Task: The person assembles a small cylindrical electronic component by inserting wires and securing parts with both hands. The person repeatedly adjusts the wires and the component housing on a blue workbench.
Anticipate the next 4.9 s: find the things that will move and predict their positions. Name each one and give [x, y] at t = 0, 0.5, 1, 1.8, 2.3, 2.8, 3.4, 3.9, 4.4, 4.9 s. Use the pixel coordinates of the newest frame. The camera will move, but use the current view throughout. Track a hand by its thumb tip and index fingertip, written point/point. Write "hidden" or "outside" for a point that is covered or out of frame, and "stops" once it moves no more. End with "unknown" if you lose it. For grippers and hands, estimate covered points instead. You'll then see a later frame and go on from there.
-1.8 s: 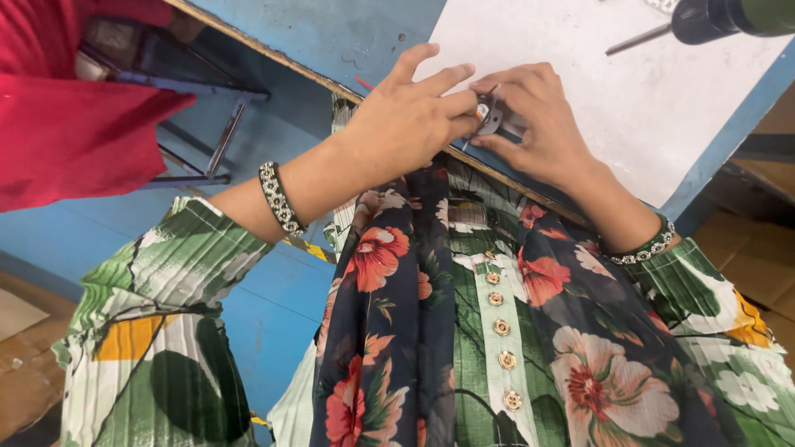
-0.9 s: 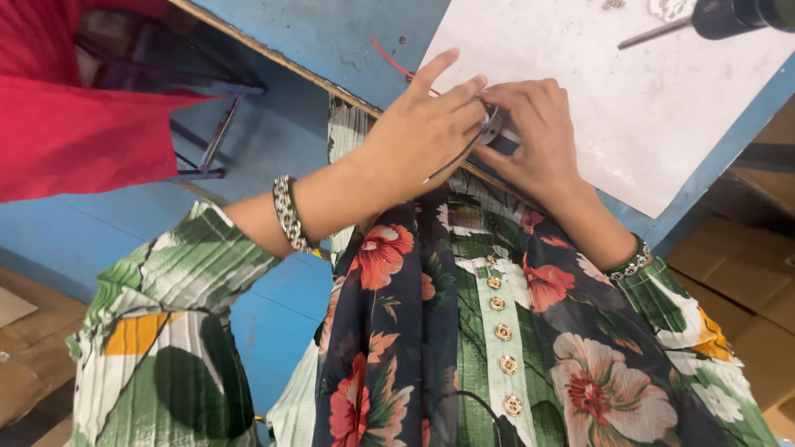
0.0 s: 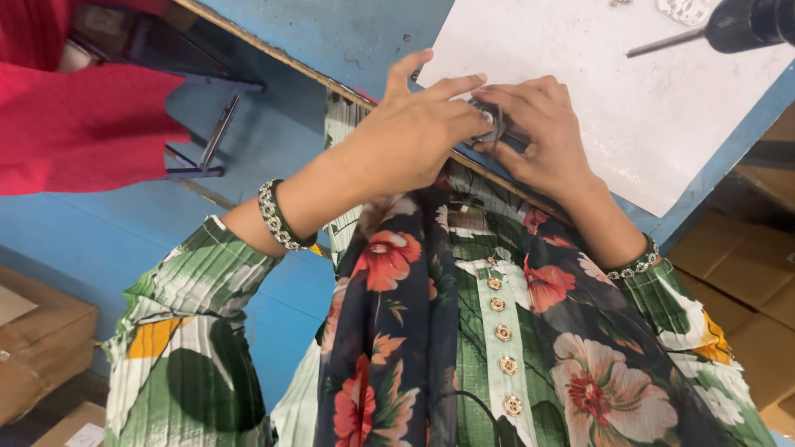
grey cylindrical metal housing: [488, 123] [483, 122] [484, 128] [504, 141] [497, 131] [507, 143] [495, 156] stops
LED chip with red and black wires: [486, 119] [486, 124] [488, 125] [511, 131] [501, 123] [511, 135] [525, 132] [534, 116] [526, 115] [527, 117]
round white plastic chip holder: [487, 118] [486, 124] [488, 125] [513, 134] [502, 125] [510, 139] [507, 141] [502, 121] [496, 101] [506, 130]
left hand: [444, 135]/[477, 134] [448, 138]/[460, 108] [464, 126]/[462, 119] [495, 143]/[489, 131] [474, 130]/[479, 121] [488, 146]/[500, 130] [495, 147]/[496, 142] [504, 137]/[505, 126] [479, 109]/[488, 77] [490, 122]/[507, 99]
right hand: [481, 150]/[482, 94] [478, 154]/[494, 85] [507, 104]/[501, 101] [534, 87]/[538, 93] [517, 100]/[513, 98] [535, 82]/[541, 94] [561, 77]/[565, 82] [579, 65]/[578, 71] [600, 66]/[587, 74] [581, 87]/[582, 96]

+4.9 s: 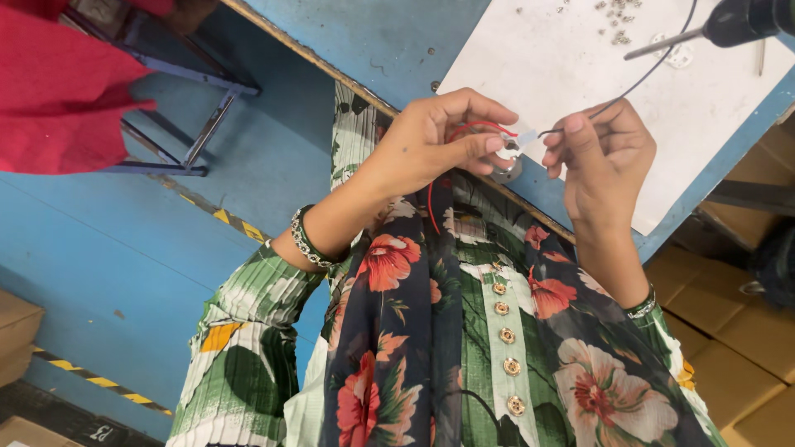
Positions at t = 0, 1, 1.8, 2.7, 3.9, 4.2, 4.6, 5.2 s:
LED chip with red and black wires: [527, 138] [532, 143] [522, 158] [499, 149] [512, 163] [514, 154] [498, 163] [490, 161]
round white plastic chip holder: [508, 148] [509, 147] [520, 155] [499, 149] [512, 162] [512, 156] [499, 163] [490, 162]
left hand: [495, 138]/[510, 119] [495, 143]/[512, 122] [505, 164]/[524, 135] [485, 144]/[499, 130] [495, 160]/[505, 149] [483, 152]/[501, 150] [476, 180]/[497, 163] [464, 173]/[471, 168]
right hand: [577, 114]/[576, 123] [555, 146]/[558, 145] [541, 164]/[544, 167] [571, 146]/[558, 155] [528, 169]/[527, 160] [530, 151]/[526, 141] [529, 153]/[509, 152] [522, 161]/[520, 154]

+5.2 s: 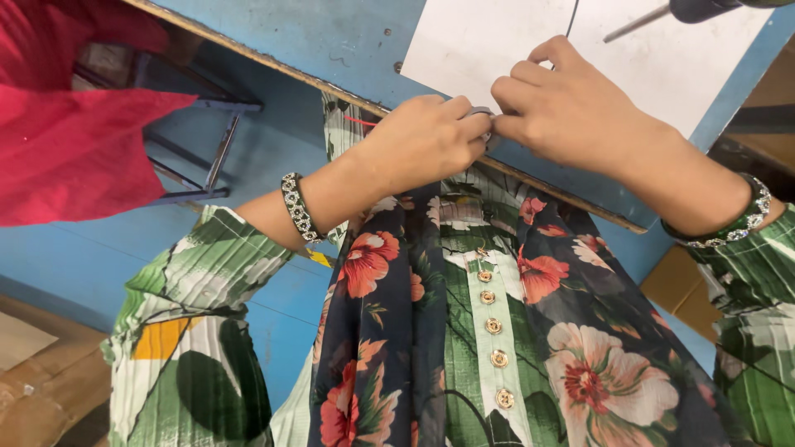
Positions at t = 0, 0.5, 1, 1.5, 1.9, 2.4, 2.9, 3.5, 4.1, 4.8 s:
left hand: [461, 151]/[468, 144] [459, 150]/[460, 144] [464, 150]/[459, 143] [467, 147]/[463, 143] [465, 151]/[461, 147] [446, 163]/[463, 149] [450, 165]/[466, 153] [448, 169]/[466, 151] stops
right hand: [518, 128]/[515, 121] [510, 139]/[514, 132] [502, 147]/[518, 138] [506, 162]/[522, 143] [499, 162]/[514, 141] [496, 166]/[507, 141] [498, 202]/[523, 177] [472, 163]/[483, 112] [473, 166]/[474, 114] [473, 166]/[474, 112]

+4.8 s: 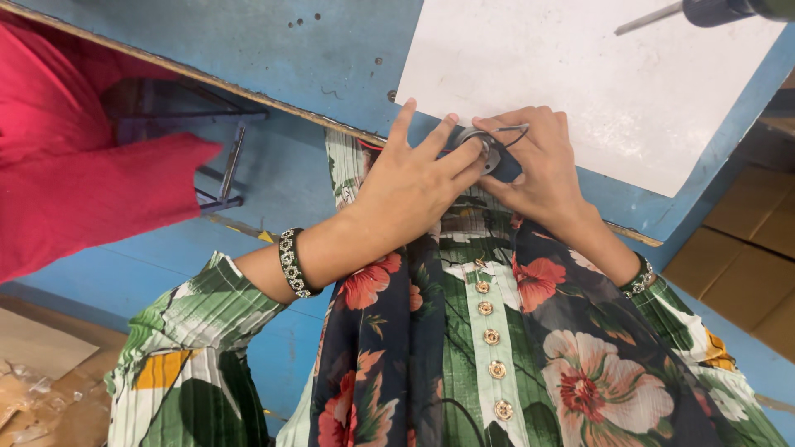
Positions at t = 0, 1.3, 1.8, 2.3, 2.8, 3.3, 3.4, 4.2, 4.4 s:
left hand: [456, 183]/[480, 154] [457, 176]/[472, 155] [456, 176]/[475, 151] [457, 170]/[473, 148] [457, 167]/[471, 149] [437, 175]/[474, 143] [441, 170]/[465, 130] [414, 143]/[426, 145] [414, 140]/[425, 149]
right hand: [480, 173]/[477, 121] [487, 174]/[503, 146] [483, 171]/[501, 140] [483, 168]/[502, 143] [482, 163]/[504, 140] [485, 164]/[507, 139] [485, 165]/[505, 135] [497, 157]/[538, 105] [498, 158]/[535, 102]

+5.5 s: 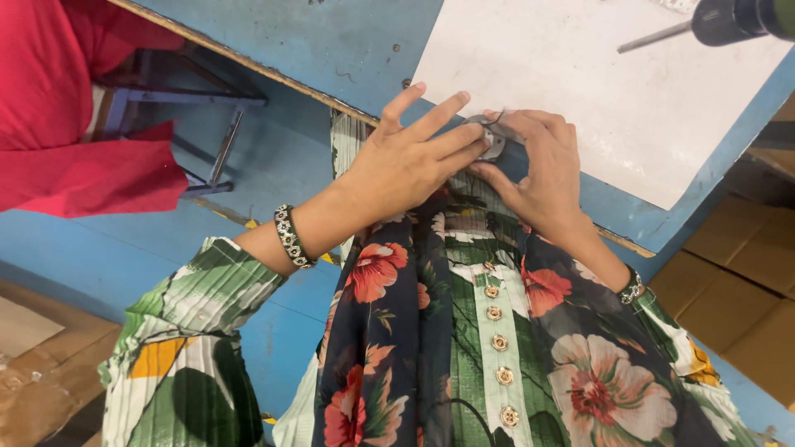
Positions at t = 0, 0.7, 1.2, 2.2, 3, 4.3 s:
LED chip with red and black wires: [484, 139] [479, 140] [479, 136] [479, 139] [478, 140] [466, 138]
round white plastic chip holder: [487, 139] [482, 140] [481, 138] [482, 139] [482, 141] [468, 138]
left hand: [454, 158]/[476, 140] [449, 153]/[462, 139] [448, 173]/[463, 148] [454, 164]/[468, 151] [455, 167]/[468, 136] [442, 155]/[455, 138]
right hand: [477, 167]/[503, 118] [482, 162]/[501, 126] [480, 160]/[502, 126] [488, 159]/[495, 133] [489, 159]/[518, 126] [468, 165]/[482, 113]

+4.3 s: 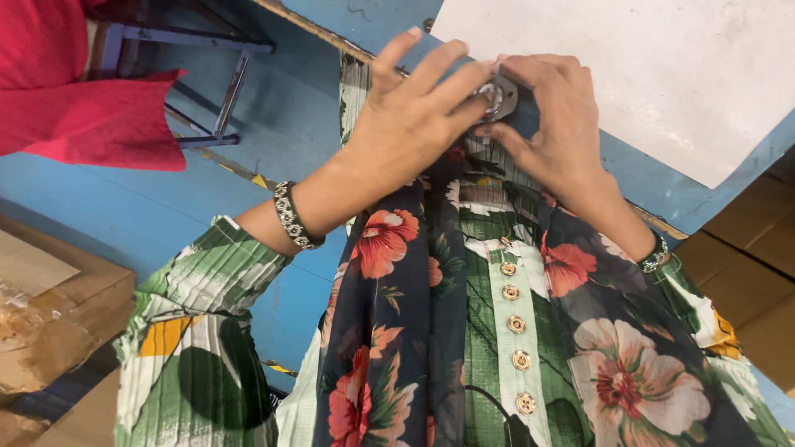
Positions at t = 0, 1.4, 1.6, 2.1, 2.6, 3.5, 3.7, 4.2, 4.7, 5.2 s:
left hand: [460, 116]/[477, 96] [461, 139]/[482, 117] [469, 140]/[481, 120] [468, 135]/[476, 123] [475, 135]/[476, 122] [466, 137]/[477, 106] [462, 126]/[470, 103] [465, 141]/[476, 111] [460, 130]/[479, 115] [461, 132]/[479, 113]
right hand: [488, 128]/[510, 69] [496, 128]/[512, 76] [500, 130]/[513, 76] [496, 128]/[513, 88] [495, 132]/[511, 87] [488, 132]/[507, 82] [490, 130]/[504, 81] [491, 131]/[505, 83] [495, 130]/[508, 82] [501, 124]/[511, 79]

